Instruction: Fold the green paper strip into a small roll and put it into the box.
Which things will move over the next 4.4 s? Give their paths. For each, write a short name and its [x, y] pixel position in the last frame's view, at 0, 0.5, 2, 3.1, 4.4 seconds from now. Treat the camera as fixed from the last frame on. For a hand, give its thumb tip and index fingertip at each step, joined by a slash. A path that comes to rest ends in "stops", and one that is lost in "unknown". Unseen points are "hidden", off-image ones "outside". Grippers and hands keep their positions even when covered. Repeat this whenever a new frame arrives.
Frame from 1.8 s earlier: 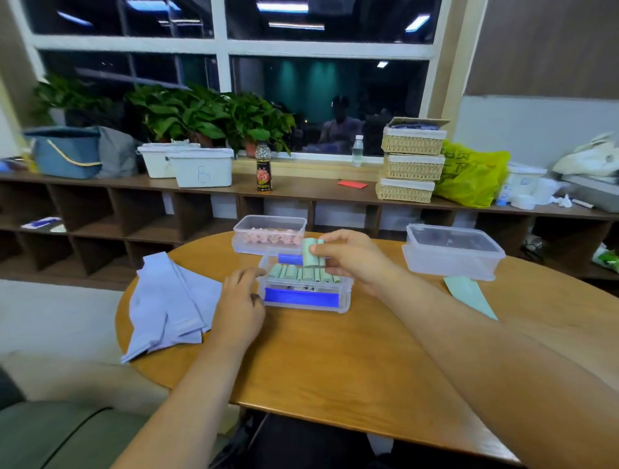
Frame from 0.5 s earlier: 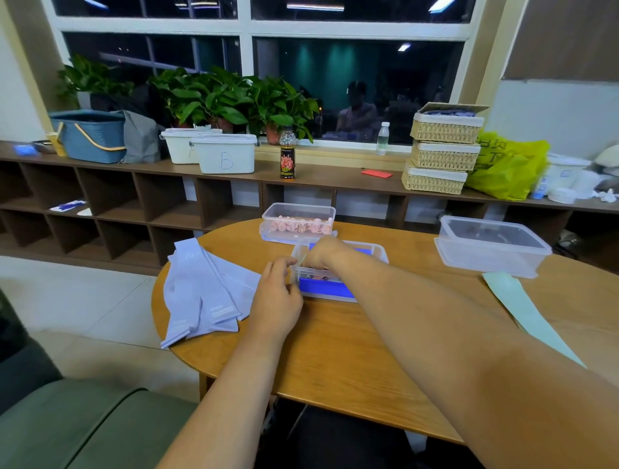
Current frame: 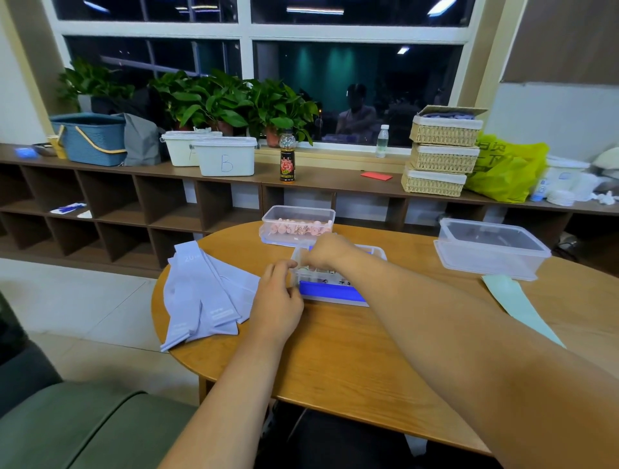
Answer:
green paper strip: [519, 307] [519, 307] [523, 313] [545, 312] [455, 264]
left hand: [295, 282]/[298, 262] [375, 310]/[382, 303] [441, 326]/[449, 318] [440, 325]/[446, 311] [445, 318]/[430, 290]
right hand: [302, 261]/[314, 260] [413, 284]/[424, 298] [500, 290]/[500, 308] [546, 329]/[536, 309] [446, 198]/[457, 207]

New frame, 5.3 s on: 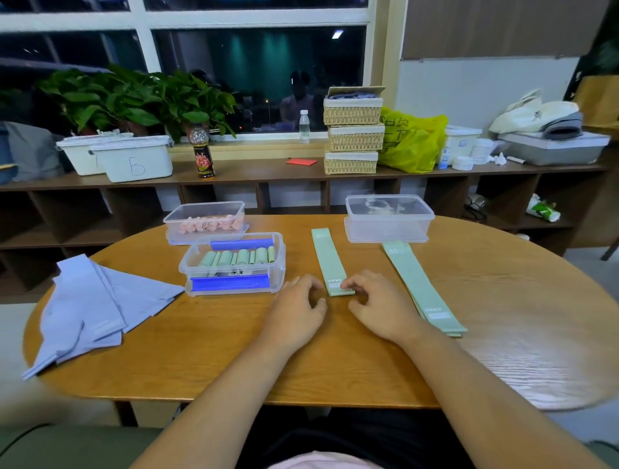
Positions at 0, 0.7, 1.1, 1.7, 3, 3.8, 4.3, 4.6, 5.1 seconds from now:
green paper strip: [330, 261] [332, 290] stops
left hand: [325, 299]/[324, 286] [304, 305]/[318, 292] [318, 309]/[319, 291] [318, 312]/[319, 293] [332, 329]/[332, 326] [331, 336]/[332, 334] [335, 323]/[338, 325] [335, 322]/[333, 334] [332, 320]/[333, 328]
right hand: [350, 299]/[341, 286] [355, 302]/[349, 292] [358, 305]/[346, 287] [357, 309]/[342, 292] [341, 333]/[338, 325] [343, 337]/[338, 333] [341, 328]/[335, 325] [342, 336]/[340, 333] [342, 326]/[337, 327]

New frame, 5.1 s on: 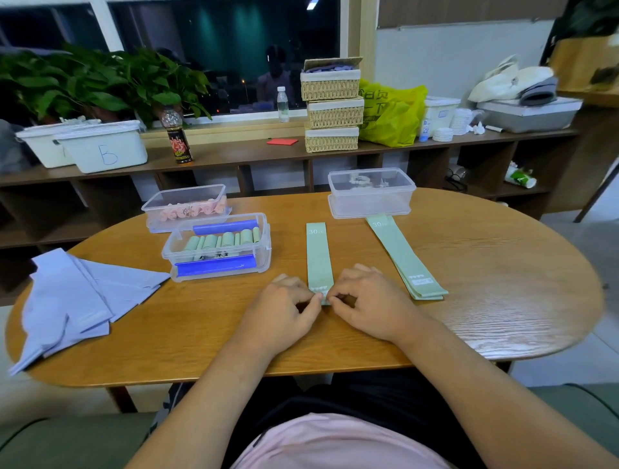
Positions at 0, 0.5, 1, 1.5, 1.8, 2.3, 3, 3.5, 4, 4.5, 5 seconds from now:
green paper strip: [319, 261] [319, 260] [319, 257] [318, 253] [318, 250] [321, 272] [320, 265] [320, 260] [321, 267] [321, 278] [318, 273]
left hand: [320, 292]/[321, 301] [313, 299]/[319, 283] [309, 295]/[318, 275] [309, 293]/[311, 261] [306, 292]/[302, 258] [306, 295]/[311, 268] [305, 293]/[320, 278] [306, 292]/[309, 265] [301, 293]/[306, 266] [297, 297]/[320, 280] [302, 293]/[318, 279]
right hand: [329, 297]/[325, 299] [337, 294]/[323, 289] [336, 290]/[321, 276] [340, 285]/[322, 273] [323, 277]/[318, 267] [329, 304]/[325, 296] [341, 295]/[327, 286] [331, 288]/[322, 269] [328, 290]/[323, 279] [327, 301]/[320, 289] [329, 285]/[321, 271]

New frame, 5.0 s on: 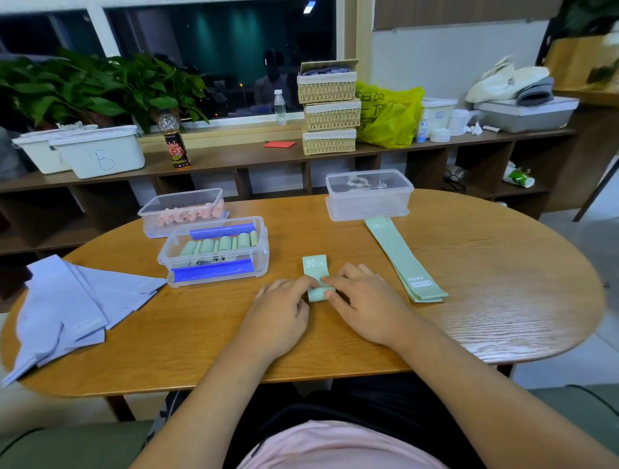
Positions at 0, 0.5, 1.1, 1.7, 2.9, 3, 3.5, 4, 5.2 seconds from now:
green paper strip: [316, 277] [317, 274] [316, 269] [310, 264] [314, 274] [312, 277] [308, 283] [315, 278] [204, 242]
left hand: [300, 297]/[316, 283] [302, 298]/[309, 265] [304, 294]/[310, 261] [303, 293]/[295, 260] [327, 297]/[301, 244] [326, 297]/[306, 249] [321, 296]/[310, 269] [315, 294]/[304, 259] [185, 285]/[171, 252]
right hand: [327, 288]/[319, 275] [345, 293]/[321, 279] [340, 286]/[316, 267] [327, 278]/[311, 253] [321, 261]/[309, 252] [317, 264]/[307, 256] [312, 271]/[308, 281] [302, 289]/[309, 280] [202, 237]/[204, 228]

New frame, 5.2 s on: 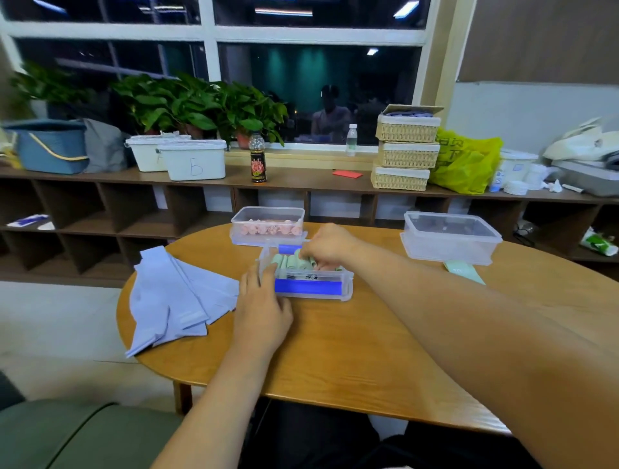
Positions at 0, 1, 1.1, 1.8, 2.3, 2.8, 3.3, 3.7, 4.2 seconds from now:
green paper strip: [464, 272] [464, 272] [464, 272] [464, 272] [477, 290] [476, 284] [398, 296] [414, 308] [417, 310]
left hand: [280, 296]/[272, 263] [282, 294]/[269, 260] [283, 293]/[269, 260] [369, 310]/[375, 303] [392, 310]/[398, 303] [392, 309]/[398, 302] [389, 312]/[393, 302] [398, 314]/[396, 296] [410, 342]/[407, 325]
right hand: [303, 254]/[309, 246] [298, 267]/[306, 266] [298, 266]/[308, 263] [434, 297]/[433, 304] [491, 306]/[492, 305] [492, 296]/[493, 308] [413, 298]/[409, 303] [442, 323]/[431, 313] [440, 329]/[429, 311]

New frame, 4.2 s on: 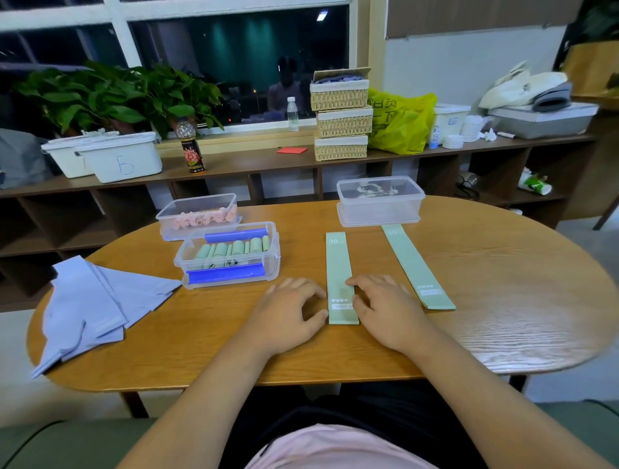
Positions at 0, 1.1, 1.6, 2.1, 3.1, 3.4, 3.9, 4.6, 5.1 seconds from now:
green paper strip: [339, 278] [336, 270] [337, 274] [336, 275] [335, 270] [335, 269] [334, 267] [333, 263] [333, 261]
left hand: [327, 310]/[326, 293] [339, 305]/[341, 301] [339, 323]/[345, 313] [340, 325]/[344, 315] [338, 311]/[339, 289] [332, 310]/[336, 298] [331, 308]/[338, 287] [330, 306]/[333, 276] [325, 304]/[334, 278]
right hand: [354, 292]/[347, 276] [353, 305]/[348, 298] [353, 324]/[355, 319] [353, 325]/[355, 321] [353, 312]/[340, 302] [352, 309]/[339, 296] [352, 307]/[337, 294] [346, 293]/[334, 278] [368, 286]/[347, 282]

